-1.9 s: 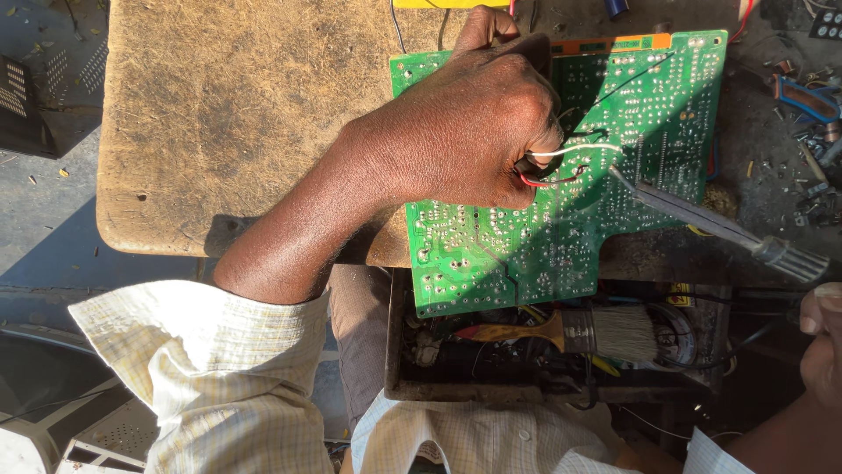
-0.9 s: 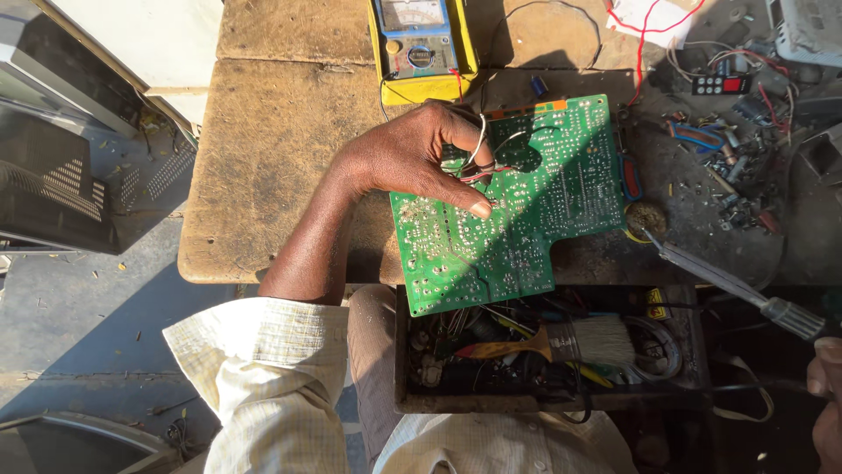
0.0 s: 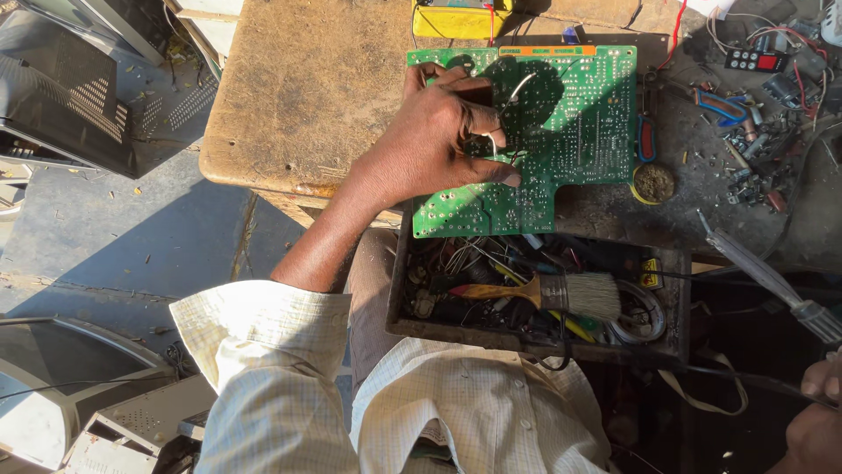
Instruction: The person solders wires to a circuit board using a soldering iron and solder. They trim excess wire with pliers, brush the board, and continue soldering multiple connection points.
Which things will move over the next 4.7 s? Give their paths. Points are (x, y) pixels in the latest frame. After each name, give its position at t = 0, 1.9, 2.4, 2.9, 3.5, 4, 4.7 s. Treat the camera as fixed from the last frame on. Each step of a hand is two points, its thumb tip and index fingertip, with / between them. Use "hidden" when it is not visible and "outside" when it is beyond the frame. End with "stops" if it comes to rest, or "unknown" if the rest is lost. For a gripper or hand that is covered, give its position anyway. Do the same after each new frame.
soldering iron with black handle: (805, 312) (803, 293) (720, 208) (608, 92) (598, 114) (594, 114) (608, 113)
silver solder wire: (507, 108) (469, 144) (487, 151) (487, 147) stops
left hand: (505, 184)/(495, 147) (495, 170)/(500, 156) (508, 182)/(504, 171) (503, 184)/(500, 171) (494, 187)/(501, 172) (489, 184)/(506, 167) (490, 181)/(511, 158)
right hand: outside/(824, 381) outside/(829, 361) (825, 283)/(823, 312) (541, 166)/(584, 150) (532, 178)/(564, 162) (532, 177)/(564, 163) (530, 169)/(565, 152)

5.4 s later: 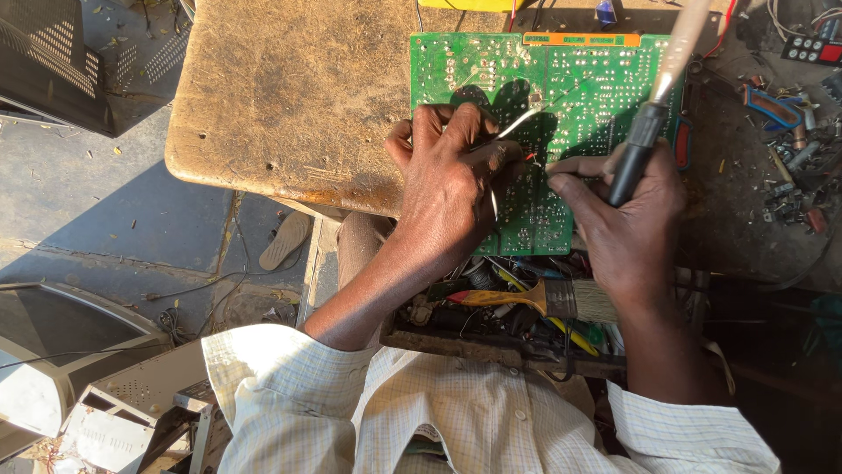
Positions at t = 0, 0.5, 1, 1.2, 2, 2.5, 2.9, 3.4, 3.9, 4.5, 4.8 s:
soldering iron with black handle: (650, 118) (799, 160) (796, 205) (753, 223) (631, 131) (604, 129) (652, 105) (791, 157) (794, 197) (792, 245) (700, 216)
silver solder wire: (504, 133) (497, 109) (498, 110) (499, 116) (502, 135) (504, 132) (503, 130) (503, 120) stops
red and black wire lead: (524, 157) (507, 140) (512, 145) (517, 144) (522, 163) (524, 164) (523, 155) (517, 146) stops
left hand: (517, 173)/(518, 152) (502, 156)/(509, 140) (503, 160)/(508, 143) (508, 163)/(507, 148) (511, 178)/(510, 161) (503, 178)/(514, 160) (515, 176)/(516, 158) (514, 163)/(509, 147) (518, 154)/(510, 139) stops
right hand: (562, 175)/(604, 167) (719, 190)/(736, 198) (807, 265)/(793, 257) (785, 277)/(793, 268) (554, 180)/(602, 152) (543, 180)/(578, 157) (585, 159)/(618, 157) (802, 207)/(788, 216) (817, 265)/(799, 271) (803, 302)/(797, 297) (743, 266)/(756, 258)

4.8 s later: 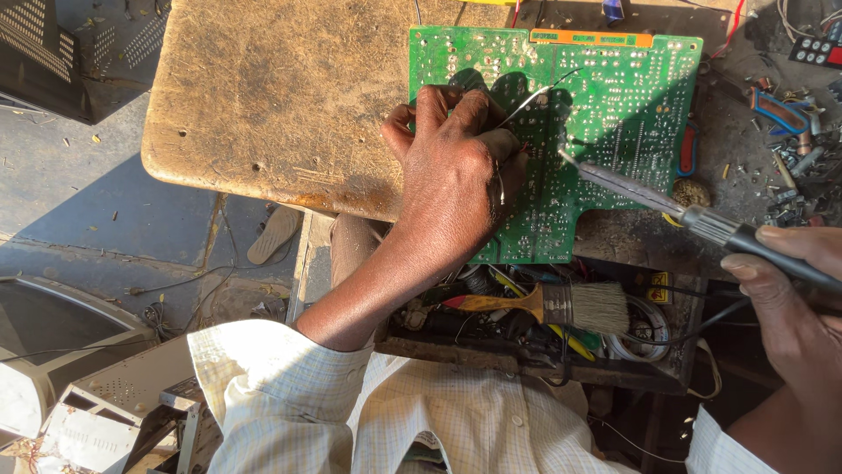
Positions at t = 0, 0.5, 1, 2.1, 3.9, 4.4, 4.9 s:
soldering iron with black handle: (704, 222) (678, 217) (675, 215) (650, 184) (788, 210) (786, 227) (784, 242)
left hand: (523, 163)/(513, 149) (524, 164)/(513, 154) (524, 162)/(510, 151) (523, 164)/(510, 155) (521, 165)/(512, 152) (512, 175)/(511, 159) (513, 167)/(530, 142)
right hand: (747, 275)/(760, 267) (716, 248)/(736, 237) (712, 246)/(732, 238) (679, 230)/(685, 185) (798, 246)/(785, 225) unknown

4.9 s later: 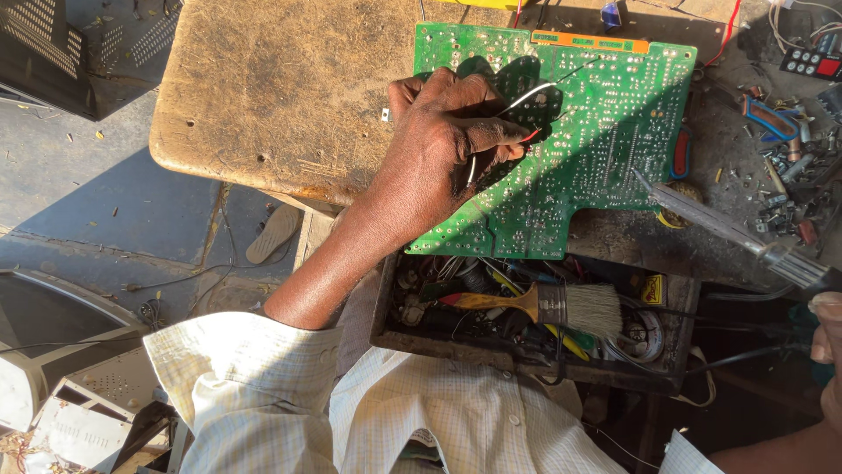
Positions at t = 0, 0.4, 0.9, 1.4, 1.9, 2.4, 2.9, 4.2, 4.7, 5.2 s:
soldering iron with black handle: (774, 246) (773, 257) (764, 246) (721, 195) (650, 111) (586, 121) (776, 133) (681, 213) (672, 211) (648, 194)
silver solder wire: (507, 109) (513, 130) (513, 128) (514, 126) (515, 126) (512, 128) (508, 125) (513, 131) stops
red and black wire lead: (529, 137) (521, 155) (523, 156) (527, 156) (526, 159) (523, 170) (526, 149) (525, 156) stops
left hand: (509, 162)/(526, 137) (501, 174)/(518, 156) (501, 180)/(519, 161) (504, 174)/(523, 154) (499, 174)/(524, 152) (503, 188)/(522, 158) (513, 174)/(517, 150) (497, 187)/(513, 155) (494, 183)/(518, 154) (479, 182)/(511, 155)

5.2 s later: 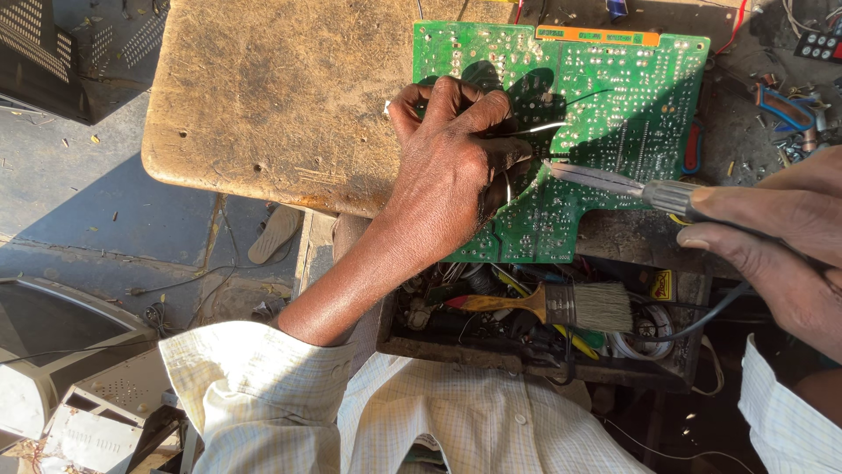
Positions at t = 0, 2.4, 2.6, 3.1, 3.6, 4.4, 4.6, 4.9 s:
soldering iron with black handle: (664, 195) outside outside hidden hidden outside stops
silver solder wire: (521, 132) (507, 132) (489, 123) (467, 96) (465, 135) (540, 275) (540, 282) (536, 282)
red and black wire lead: (531, 157) (498, 158) (499, 156) (504, 164) (505, 172) stops
left hand: (486, 185)/(519, 157) (469, 198)/(499, 154) (472, 181)/(504, 148) (477, 121)/(480, 50) (490, 137)/(501, 90) (546, 263)/(600, 224) (549, 270)/(592, 241) (551, 263)/(588, 234)
right hand: (693, 246)/(702, 201) outside outside unknown

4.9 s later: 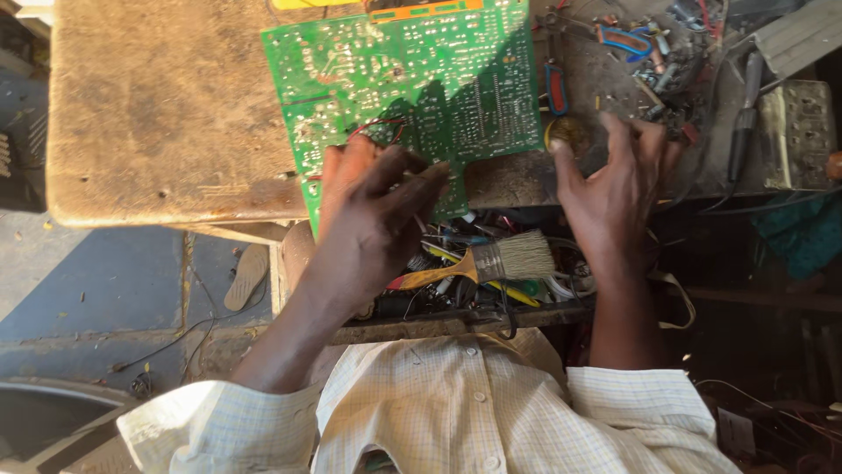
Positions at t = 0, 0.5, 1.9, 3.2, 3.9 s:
silver solder wire: (421, 224) (439, 214) (439, 174) (468, 177) (414, 109)
small round yellow flux tin: (567, 134) (563, 143) (528, 170) (492, 180) (585, 155)
left hand: (432, 205)/(449, 168) (445, 200)/(459, 163) (439, 197)/(447, 145) (472, 189)/(471, 166) (386, 128)/(415, 104)
right hand: (554, 150)/(596, 121) (537, 170)/(589, 119) (509, 194)/(553, 141) (480, 199)/(518, 144) (575, 173)/(616, 151)

